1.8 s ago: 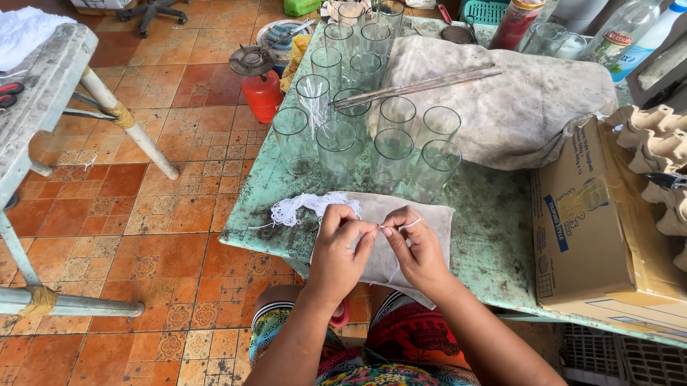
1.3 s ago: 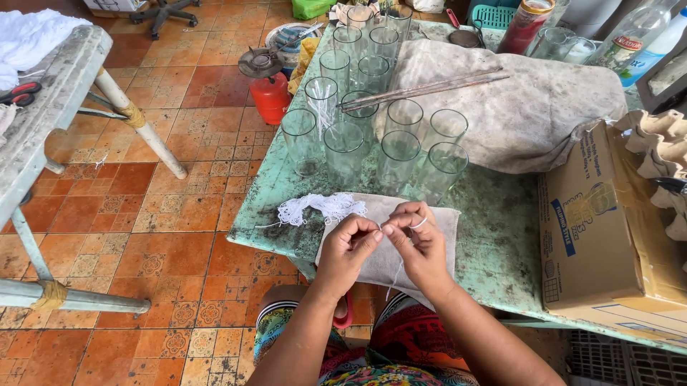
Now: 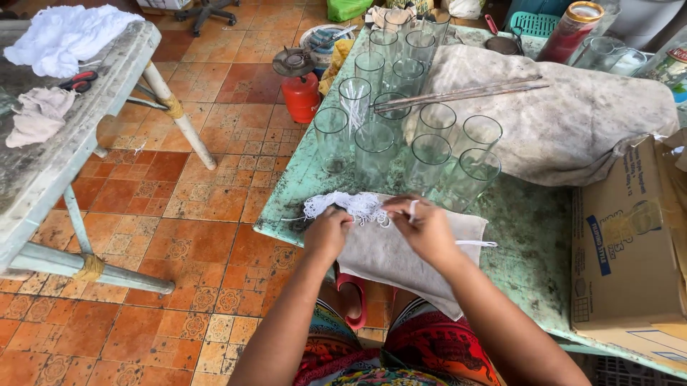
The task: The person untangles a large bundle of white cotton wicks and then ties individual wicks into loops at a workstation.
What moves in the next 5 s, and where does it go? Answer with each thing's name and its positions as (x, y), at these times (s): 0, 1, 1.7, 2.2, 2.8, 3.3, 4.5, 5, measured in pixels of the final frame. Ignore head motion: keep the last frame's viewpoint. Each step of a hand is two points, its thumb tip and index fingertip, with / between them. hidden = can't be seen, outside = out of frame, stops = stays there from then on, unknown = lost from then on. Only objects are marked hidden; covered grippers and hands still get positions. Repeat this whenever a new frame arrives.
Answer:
bunch of looped white wicks: (413, 209) (515, 260) (476, 241) (468, 272) (487, 285) (486, 286) (546, 264) (455, 238)
single white wick: hidden (465, 220) (450, 247) (440, 235) (449, 249) (449, 252) (471, 237) (409, 239)
left hand: (352, 225)/(352, 224) (369, 213)/(372, 205) (454, 249)/(460, 238) (401, 243)/(395, 247) (370, 237)/(371, 237) (368, 256)/(365, 255) (354, 252)/(351, 247) (412, 242)/(414, 232)
right hand: (389, 212)/(386, 207) (564, 234)/(563, 222) (449, 246)/(448, 247) (494, 233)/(492, 235) (546, 249)/(544, 253) (550, 249)/(544, 251) (572, 229)/(594, 225) (409, 238)/(419, 210)

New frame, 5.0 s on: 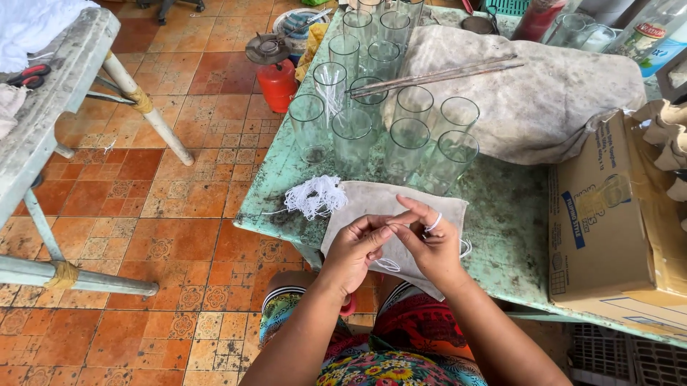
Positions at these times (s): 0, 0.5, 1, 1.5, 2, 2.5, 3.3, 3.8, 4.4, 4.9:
tangled bundle of white wicks: (316, 197) (316, 197) (316, 197) (316, 197) (316, 197) (316, 197) (313, 194) (314, 196) (299, 187) (299, 187)
bunch of looped white wicks: (434, 224) (401, 254) (423, 218) (425, 215) (401, 230) (409, 204) (408, 218) (405, 227) (460, 252) (449, 266)
single white wick: (389, 227) (402, 232) (393, 222) (390, 221) hidden hidden hidden hidden hidden hidden
single white wick: hidden hidden hidden hidden hidden hidden hidden (373, 201) (410, 215) (415, 222)
left hand: (391, 230)/(393, 220) (399, 235)/(398, 235) (387, 225)/(386, 226) (385, 224)/(384, 224) (392, 225)/(391, 230) (406, 242)/(401, 208) (329, 200)/(328, 188) (321, 203)/(327, 186) (364, 196)/(373, 172) (348, 230)/(344, 234)
right hand: (388, 226)/(397, 198) (388, 238)/(386, 239) (398, 218)/(396, 219) (398, 213)/(398, 221) (370, 259)/(361, 208) (397, 199)/(396, 156) (342, 194)/(344, 190) (418, 196)/(416, 190) (458, 237)/(455, 230) (485, 222)/(483, 223)

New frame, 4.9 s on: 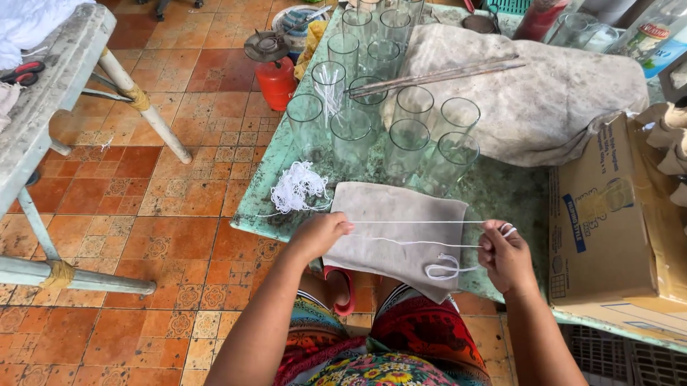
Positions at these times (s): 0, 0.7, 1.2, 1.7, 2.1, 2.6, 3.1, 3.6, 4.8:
bunch of looped white wicks: (451, 268) (465, 268) (469, 266) (477, 264) (515, 253) (437, 234) (392, 260) (430, 232) (406, 247)
single white wick: (416, 223) (433, 234) (427, 226) (432, 228) (444, 213) (389, 235) (396, 242) (384, 228) (400, 235)
left hand: (349, 231)/(345, 235) (371, 249)/(367, 249) (333, 216)/(332, 215) (342, 225)/(338, 225) (328, 224)/(326, 222) (392, 237)/(395, 230) (392, 247)/(393, 243) (379, 229)/(377, 232) (384, 240)/(388, 234)
right hand: (488, 224)/(486, 224) (523, 231)/(521, 229) (530, 229)/(534, 223) (531, 230)/(540, 222) (561, 217)/(581, 204) (395, 236)/(405, 206) (382, 238)/(379, 237) (386, 237)/(397, 222) (417, 227)/(413, 237)

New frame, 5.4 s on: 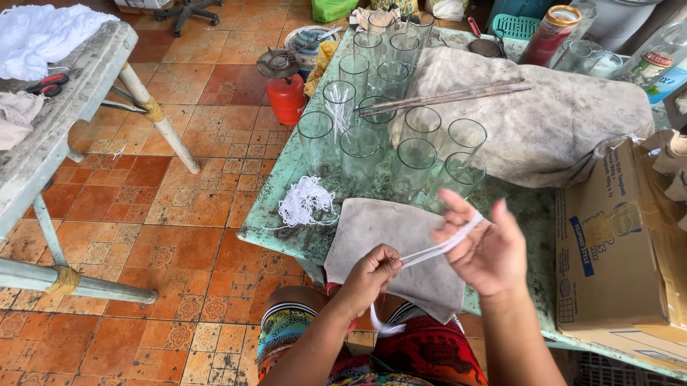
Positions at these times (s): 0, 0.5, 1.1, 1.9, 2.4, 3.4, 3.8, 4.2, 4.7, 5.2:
tangled bundle of white wicks: (305, 202) (320, 197) (311, 207) stops
bunch of looped white wicks: (427, 253) (466, 234) (437, 246) (465, 276) (468, 278) (490, 282) (514, 257) (482, 219) (449, 237) (431, 244)
single white wick: hidden hidden (376, 230) (449, 247) (447, 242) (446, 252) (445, 235) (422, 256) (402, 246) (396, 238)
left hand: (397, 264)/(394, 268) (328, 206)/(326, 206) (372, 227)/(370, 228) (391, 240)/(392, 237) (365, 233)/(365, 232) (346, 258)/(346, 258) (332, 253)/(334, 251) (354, 243)/(364, 229) (399, 246)/(398, 244) (389, 240)/(388, 240)
right hand: (481, 210)/(453, 188) (444, 233)/(452, 204) (385, 232)/(384, 233) (513, 262)/(511, 263) (546, 251)/(542, 255) (563, 252)/(563, 254) (569, 218)/(575, 224) (438, 223)/(438, 217) (407, 240)/(405, 234) (399, 247)/(399, 248)

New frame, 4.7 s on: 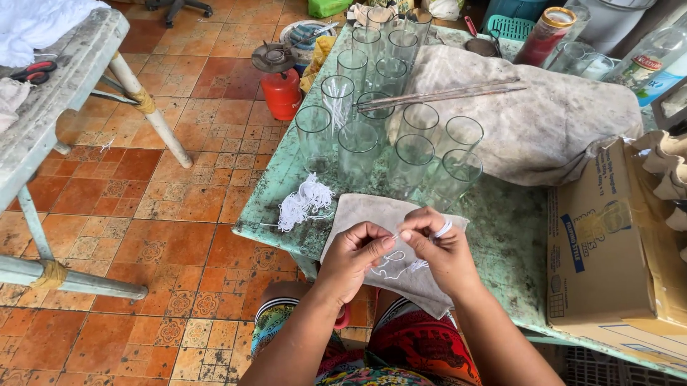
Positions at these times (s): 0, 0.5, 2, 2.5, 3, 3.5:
tangled bundle of white wicks: (305, 202) (305, 202) (305, 202) (310, 195) (314, 198) (326, 224)
bunch of looped white wicks: (441, 229) (424, 236) (431, 253) (463, 249) (438, 226) (420, 241)
left hand: (393, 238)/(392, 236) (383, 232)/(381, 232) (401, 258)/(402, 255) (302, 199)/(301, 199) (314, 198)/(311, 196) (345, 200)/(347, 194)
right hand: (400, 232)/(398, 227) (392, 240)/(392, 241) (422, 265)/(417, 249) (473, 219)/(470, 211) (405, 231)/(403, 214) (345, 207)/(346, 214)

